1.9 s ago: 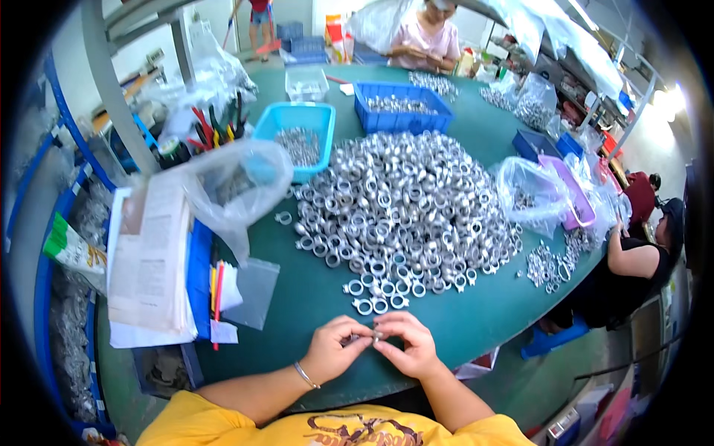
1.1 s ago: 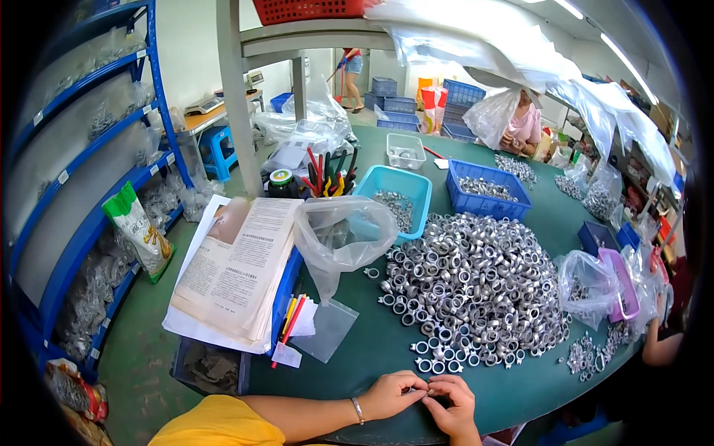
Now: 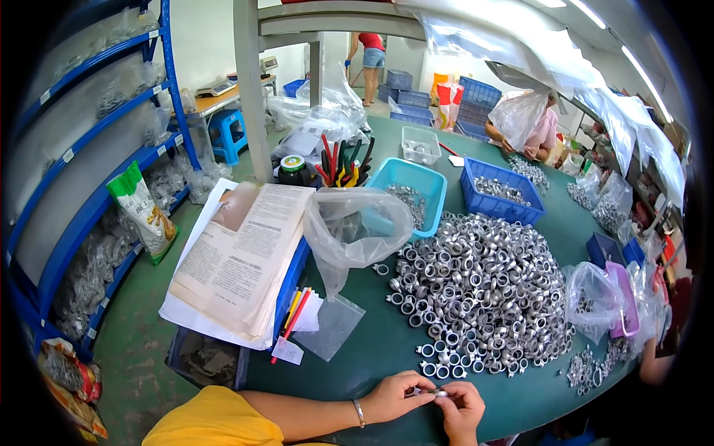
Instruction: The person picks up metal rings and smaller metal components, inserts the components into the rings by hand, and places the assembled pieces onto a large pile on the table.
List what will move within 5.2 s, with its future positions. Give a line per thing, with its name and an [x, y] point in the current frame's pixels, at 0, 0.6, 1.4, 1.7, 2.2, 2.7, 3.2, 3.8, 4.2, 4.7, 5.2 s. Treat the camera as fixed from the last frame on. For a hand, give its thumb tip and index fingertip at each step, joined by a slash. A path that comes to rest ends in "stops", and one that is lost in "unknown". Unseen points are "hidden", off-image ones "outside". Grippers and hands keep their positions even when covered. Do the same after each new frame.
silver metal ring: [440, 394] [431, 388] [431, 396] [411, 393] [406, 389] [407, 394] [406, 399] [403, 389] hidden hidden hidden
silver metal ring: [459, 371] [459, 371] [459, 371] [459, 369] [436, 390] [435, 393] [434, 399] [423, 397] [403, 394] hidden hidden
left hand: [430, 395]/[432, 390] [421, 389]/[424, 382] [422, 388]/[429, 387] [419, 378]/[427, 384] [427, 394]/[428, 394] [427, 402]/[427, 397] [426, 407]/[428, 400] [427, 393]/[429, 387] [418, 384]/[420, 378] [437, 357]/[441, 351] [430, 375]/[428, 370]
right hand: [439, 397]/[446, 391] [435, 396]/[440, 387] [435, 403]/[444, 400] [457, 381]/[462, 376] [430, 402]/[437, 396] [441, 396]/[443, 395] [443, 397]/[441, 386] [432, 407]/[446, 395] unknown

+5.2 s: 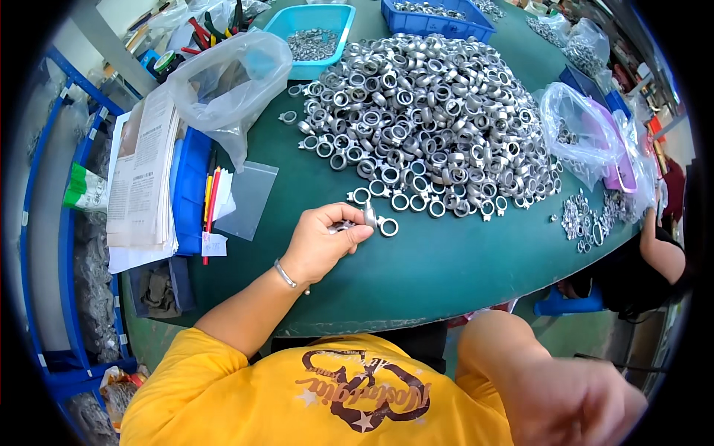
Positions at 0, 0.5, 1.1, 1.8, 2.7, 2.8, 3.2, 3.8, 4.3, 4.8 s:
silver metal ring: [369, 217] [362, 215] [366, 218] [367, 214] [362, 212] [363, 209] [366, 209] [331, 233] hidden hidden
silver metal ring: [388, 226] [388, 226] [388, 226] [388, 226] [388, 226] [388, 226] [388, 226] [388, 226] [388, 226] [363, 223]
silver metal ring: hidden hidden hidden hidden hidden hidden [384, 226] [384, 226] [388, 245] [326, 235]
left hand: [370, 230]/[368, 224] [360, 232]/[357, 227] [357, 227]/[358, 224] [359, 227]/[355, 215] [343, 208]/[346, 205] [341, 208]/[343, 204] [344, 215]/[339, 206] [333, 200]/[344, 206] [375, 248]/[376, 248] [330, 201]/[335, 211]

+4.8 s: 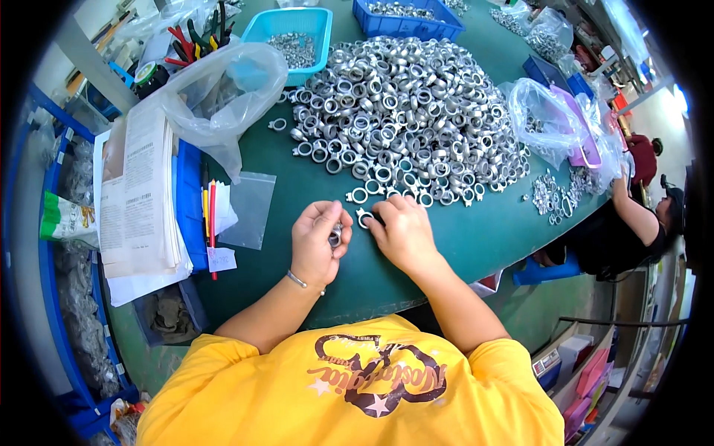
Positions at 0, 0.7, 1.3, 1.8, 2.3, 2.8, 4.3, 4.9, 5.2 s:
silver metal ring: [366, 220] [387, 238] [389, 238] [391, 232] [369, 245] [346, 245] [354, 259] [354, 259] [345, 253]
silver metal ring: [335, 235] [355, 245] [359, 252] [352, 243] hidden hidden hidden hidden hidden
silver metal ring: [359, 195] [359, 195] [359, 195] [359, 195] [359, 195] [371, 212] [391, 229] [379, 233] [354, 236]
left hand: [332, 203]/[337, 211] [383, 249]/[380, 244] [384, 256]/[381, 250] [379, 245]/[375, 245] [361, 224]/[374, 231] [355, 221]/[358, 223] [371, 234]/[374, 238] [364, 232]/[373, 236] [354, 218]/[362, 221]
right hand: [375, 222]/[380, 218] [391, 238]/[387, 231] [399, 237]/[388, 230] [401, 250]/[405, 222] [385, 236]/[387, 229] [378, 225]/[378, 221] [398, 245]/[411, 214] [386, 246]/[388, 230] [380, 197]/[379, 189]

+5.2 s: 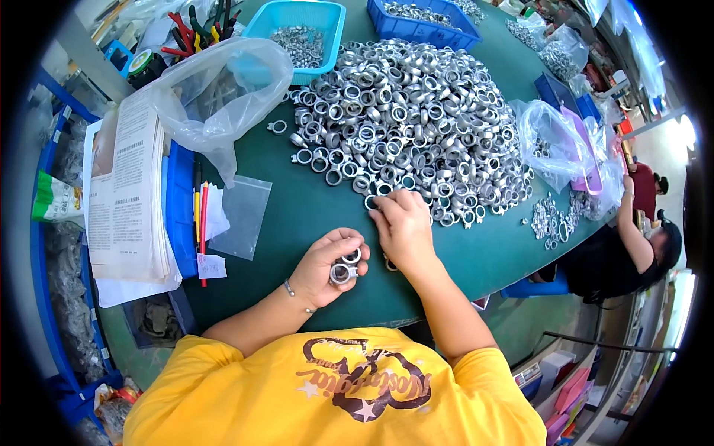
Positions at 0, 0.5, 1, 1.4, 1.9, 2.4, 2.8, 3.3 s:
silver metal ring: [371, 202] [375, 247] [381, 252] [380, 256] [383, 253] [382, 260] [383, 260] hidden
left hand: [352, 236]/[359, 239] [371, 258]/[372, 254] [375, 269]/[375, 262] unknown
right hand: [380, 214]/[380, 206] [383, 257]/[382, 251] [384, 267]/[394, 257] [383, 266]/[397, 255] [385, 263]/[393, 246] [380, 272]/[380, 250] [384, 268]/[386, 249] [506, 170]/[508, 170]

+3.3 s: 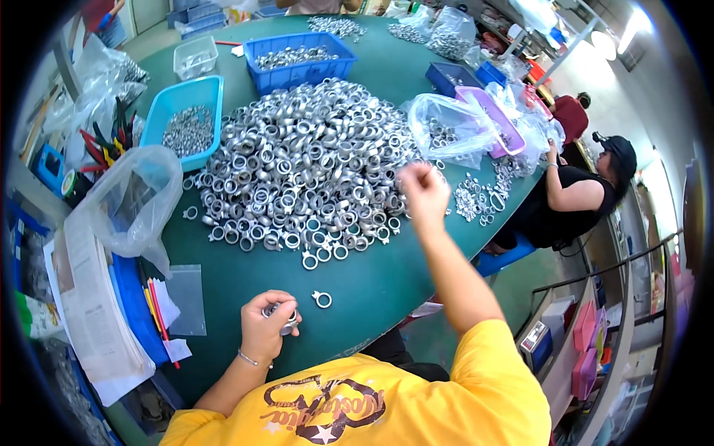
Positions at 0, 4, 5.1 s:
silver metal ring: [340, 252] [331, 259] [332, 308]
left hand: [293, 303]/[292, 300] [578, 362]/[588, 361] [330, 319]/[327, 315]
right hand: [404, 175]/[407, 174] [335, 260]/[337, 253] [338, 316]/[337, 309]

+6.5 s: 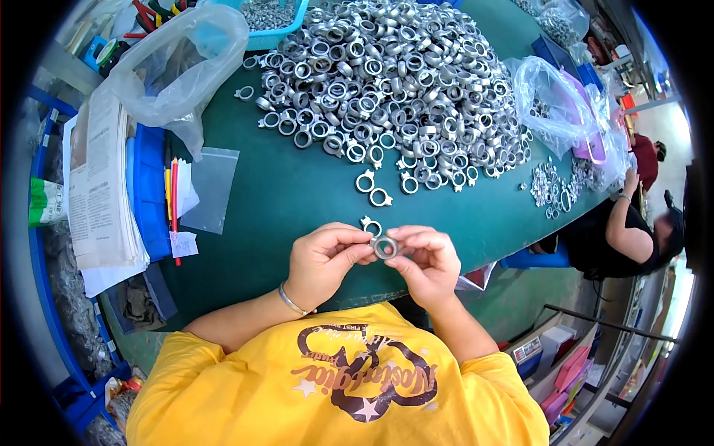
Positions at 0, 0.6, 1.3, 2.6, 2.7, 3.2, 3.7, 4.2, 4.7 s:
silver metal ring: [385, 248] [337, 234] [338, 255] [349, 254] hidden hidden hidden hidden hidden
silver metal ring: [379, 197] [382, 199] [381, 237] [366, 242] [359, 240] [342, 233] [338, 241] [343, 250] [343, 251]
silver metal ring: [365, 183] [365, 183] [365, 183] [365, 183] [365, 183] [370, 201] [368, 228] [378, 239] [380, 243]
left hand: [365, 248]/[368, 237] [359, 228]/[357, 230] [369, 253]/[371, 246] [351, 227]/[371, 228] [346, 223]/[369, 222] [330, 209]/[347, 207] [367, 241]/[369, 240] [373, 254]/[371, 246] [375, 256]/[373, 248]
right hand: [391, 262]/[405, 241] [380, 215]/[384, 209] [384, 254]/[396, 229] [379, 253]/[382, 251] [381, 243]/[383, 241] [375, 215]/[377, 207] [377, 243]/[380, 238] [399, 227]/[383, 218] [398, 231]/[381, 227]

